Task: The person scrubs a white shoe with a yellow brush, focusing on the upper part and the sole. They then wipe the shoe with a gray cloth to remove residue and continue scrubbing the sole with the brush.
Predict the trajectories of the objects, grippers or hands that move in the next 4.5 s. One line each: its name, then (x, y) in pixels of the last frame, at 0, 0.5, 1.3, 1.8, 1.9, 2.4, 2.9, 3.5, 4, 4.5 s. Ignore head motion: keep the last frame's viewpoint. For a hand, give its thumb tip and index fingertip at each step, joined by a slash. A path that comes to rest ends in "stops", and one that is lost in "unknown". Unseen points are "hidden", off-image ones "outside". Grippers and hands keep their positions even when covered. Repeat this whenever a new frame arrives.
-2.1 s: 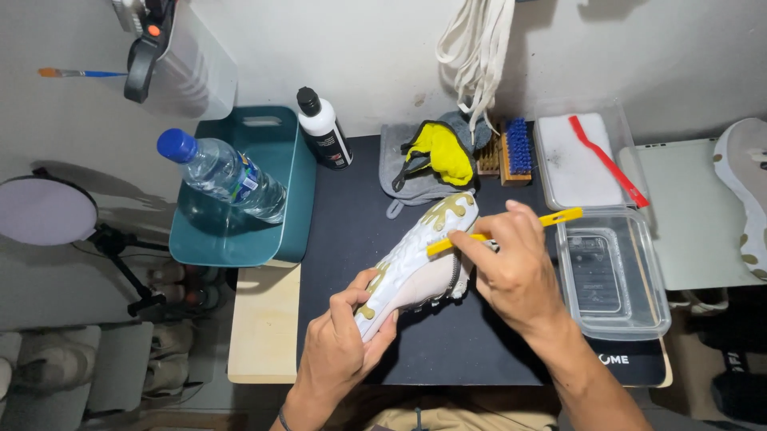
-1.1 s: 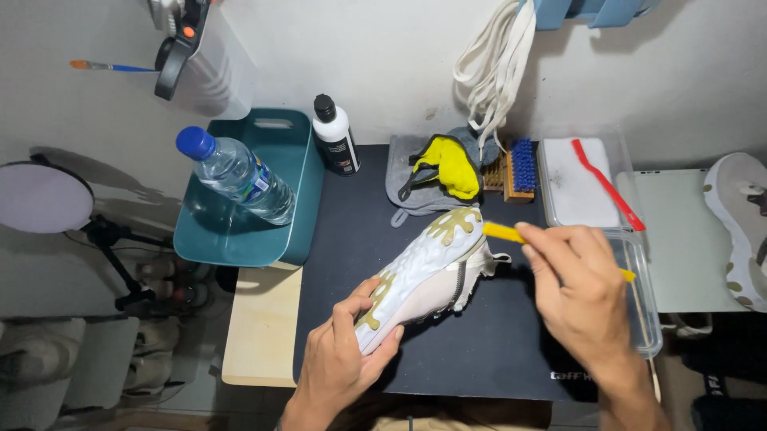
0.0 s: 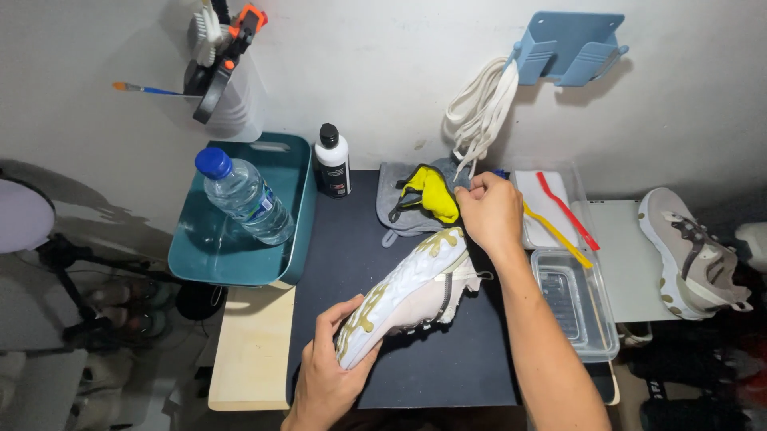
gray and yellow cloth: (431, 192) (451, 202) (476, 262) (439, 250) (441, 249) (441, 262) (438, 281) (477, 293) (436, 268) (423, 314)
left hand: (381, 346)/(355, 301) (368, 337)/(348, 317) (367, 335)/(350, 293) (373, 332)/(360, 286) (378, 332)/(362, 287) (383, 331)/(367, 292) (384, 332)/(369, 293) (385, 334)/(369, 294) (391, 331)/(375, 293) (394, 334)/(377, 293)
right hand: (460, 188)/(467, 198) (490, 206)/(499, 216) (487, 265)/(476, 237) (431, 270)/(434, 262) (430, 266)/(429, 254) (428, 270)/(421, 261) (437, 287)/(425, 288) (488, 262)/(481, 258) (433, 285)/(426, 282) (430, 299)/(425, 298)

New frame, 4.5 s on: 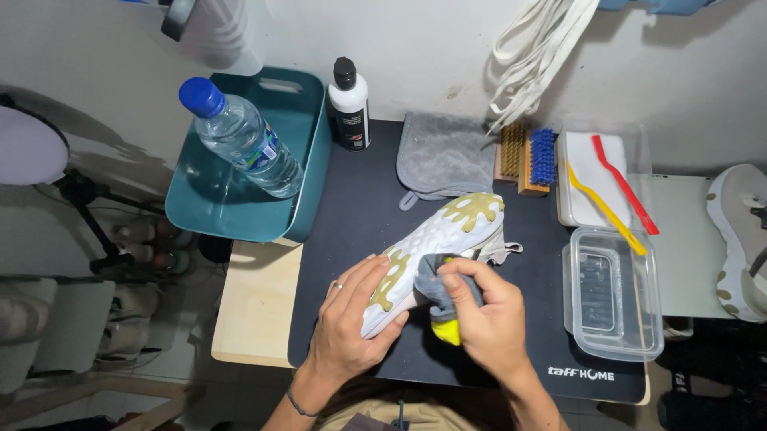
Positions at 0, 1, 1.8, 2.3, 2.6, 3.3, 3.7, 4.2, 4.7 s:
white and beige sneaker with olive tread: (425, 251) (425, 243) (429, 243) (423, 261) (439, 234) (424, 236) (417, 258) (415, 261) (426, 258)
gray and yellow cloth: (439, 291) (427, 278) (417, 278) (468, 270) (422, 255) (417, 255) (457, 243) (467, 260) (475, 256)
left hand: (404, 312)/(388, 265) (386, 331)/(386, 265) (397, 333)/(383, 265) (383, 328)/(383, 264) (388, 323)/(382, 260) (385, 316)/(383, 261) stops
right hand: (448, 278)/(443, 275) (430, 278)/(422, 270) (406, 272)/(413, 271) (465, 247)/(477, 245) (398, 292)/(394, 275) (420, 246)/(417, 233) (442, 244)/(457, 247) (457, 278)/(502, 221) (497, 270)/(481, 237)

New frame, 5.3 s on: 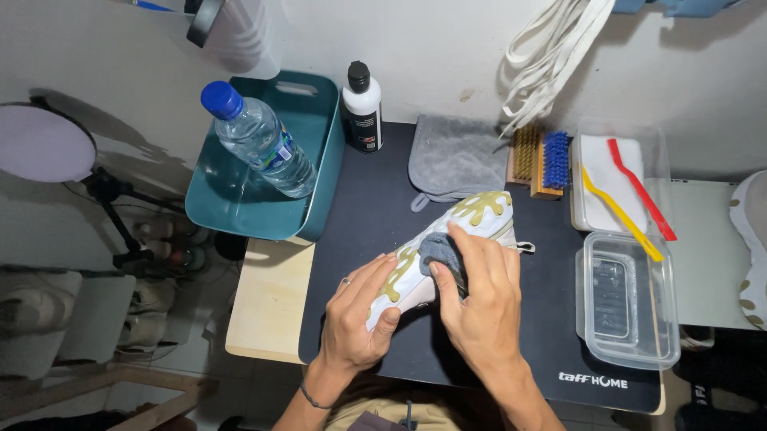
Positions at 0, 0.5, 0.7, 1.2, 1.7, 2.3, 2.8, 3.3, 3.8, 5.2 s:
white and beige sneaker with olive tread: (419, 261) (429, 261) (428, 260) (451, 247) (442, 256) (437, 258) (438, 260) (447, 241) (435, 254) (451, 251)
gray and yellow cloth: (441, 255) (449, 243) (446, 241) (422, 279) (473, 232) (454, 241) (469, 240) (437, 261) (537, 267) (517, 275)
left hand: (393, 313)/(394, 260) (396, 310)/(394, 262) (404, 311)/(393, 257) (422, 314)/(407, 261) (441, 320)/(403, 257) (432, 306)/(409, 259) (430, 311)/(412, 256) (427, 308)/(413, 261) (429, 307)/(414, 260) (423, 297)/(409, 248)
right hand: (439, 263)/(450, 228) (452, 248)/(454, 244) (455, 247)/(450, 234) (431, 290)/(424, 277) (484, 231)/(480, 220) (461, 251)/(456, 243) (463, 244)/(467, 226) (447, 265)/(440, 262) (455, 252)/(449, 247) (529, 245)/(542, 255)

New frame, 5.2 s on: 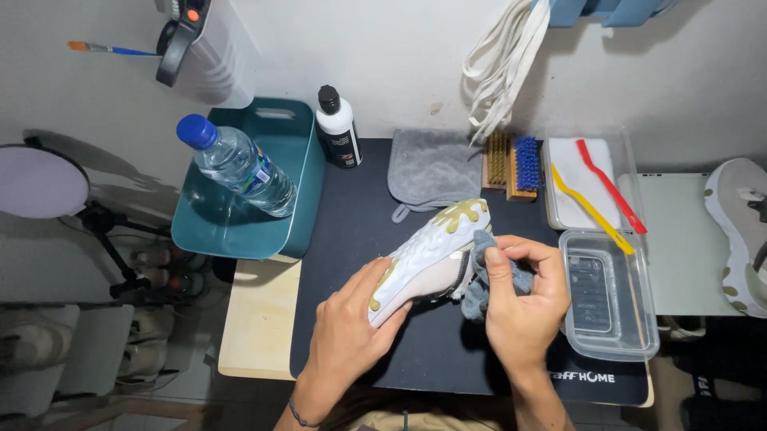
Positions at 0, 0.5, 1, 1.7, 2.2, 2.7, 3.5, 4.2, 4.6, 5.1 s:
white and beige sneaker with olive tread: (430, 260) (405, 271) (419, 265) (413, 274) (367, 316) stops
gray and yellow cloth: (485, 278) (447, 266) (466, 286) (481, 241) (430, 219) (418, 226) (421, 228) (429, 231) (451, 220) (437, 201)
left hand: (403, 306)/(387, 260) (402, 305)/(387, 259) (401, 306)/(387, 260) (421, 273)/(415, 225) (400, 186)/(416, 191) (408, 213)/(406, 190) (395, 203)/(370, 197) (378, 189)/(381, 176) (404, 204)/(406, 181) (411, 211)/(402, 195)
right hand: (494, 249)/(507, 257) (445, 300)/(466, 254) (487, 280)/(491, 274) (522, 197)/(499, 191) (520, 145)/(482, 140) (457, 197)/(458, 157) (434, 225)/(450, 173) (452, 207)/(463, 159) (476, 191)/(472, 187) (462, 200)/(481, 193)

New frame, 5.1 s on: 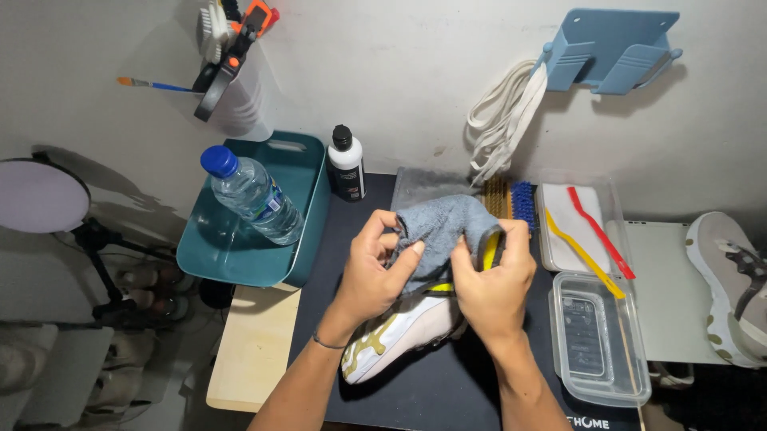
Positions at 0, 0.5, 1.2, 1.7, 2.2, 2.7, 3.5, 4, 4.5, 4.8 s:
white and beige sneaker with olive tread: (407, 321) (407, 321) (411, 312) (428, 299) (426, 299) (427, 294) (434, 295) (440, 287) (441, 285) (440, 294)
gray and yellow cloth: (443, 239) (417, 226) (479, 226) (477, 292) (460, 296) (447, 298) (477, 294) (445, 332) (442, 325) (487, 337)
left hand: (418, 247)/(410, 232) (392, 238)/(398, 226) (427, 299)/(439, 226) (406, 350)/(404, 281) (418, 351)/(411, 286) (416, 351)/(411, 289) (424, 354)/(409, 284) (425, 353)/(410, 287) (429, 356)/(412, 284) (449, 333)/(432, 298)
right hand: (467, 239)/(485, 234) (435, 261)/(421, 220) (471, 227)/(480, 198) (505, 305)/(468, 290) (482, 310)/(456, 271) (466, 301)/(452, 277) (491, 304)/(483, 266) (474, 351)/(439, 318) (467, 351)/(438, 309) (496, 316)/(494, 299)

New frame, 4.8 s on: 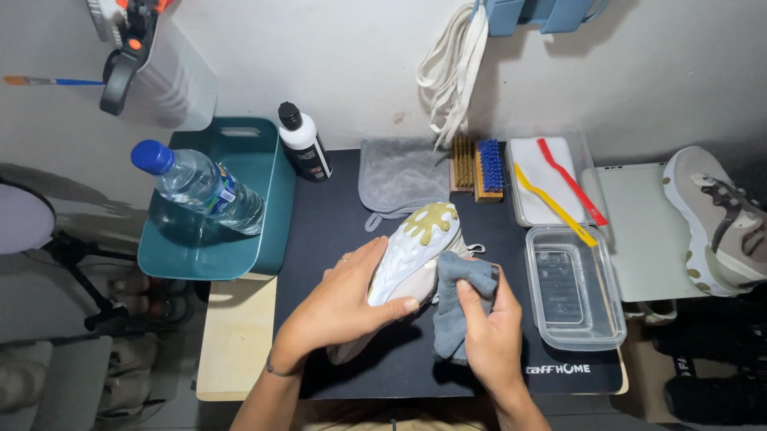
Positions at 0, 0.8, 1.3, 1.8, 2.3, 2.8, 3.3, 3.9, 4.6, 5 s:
white and beige sneaker with olive tread: (406, 266) (359, 284) (362, 289) (377, 308) (381, 305) (423, 303) stops
yellow brush: (555, 207) (555, 207) (555, 207) (555, 207) (555, 207) (546, 196) (553, 192) (561, 201) (568, 221) (575, 221)
gray and yellow cloth: (460, 302) (463, 205) (411, 175) (416, 190) stops
left hand: (416, 304)/(399, 271) (366, 282)/(362, 216) (365, 291)/(369, 217) (395, 302)/(417, 221) (413, 301)/(441, 228) (454, 298)/(480, 242) (456, 289)/(479, 238) (451, 282)/(471, 235) (446, 282)/(464, 238) (448, 282)/(465, 237)
right hand: (463, 281)/(460, 265) (465, 192)/(472, 171) (409, 193)/(432, 158) (443, 239)/(442, 213) (454, 274)/(463, 242) (551, 203)/(548, 196) (557, 196)/(550, 197) (557, 200)/(551, 192) (569, 229)/(560, 207) (574, 228)/(568, 205)

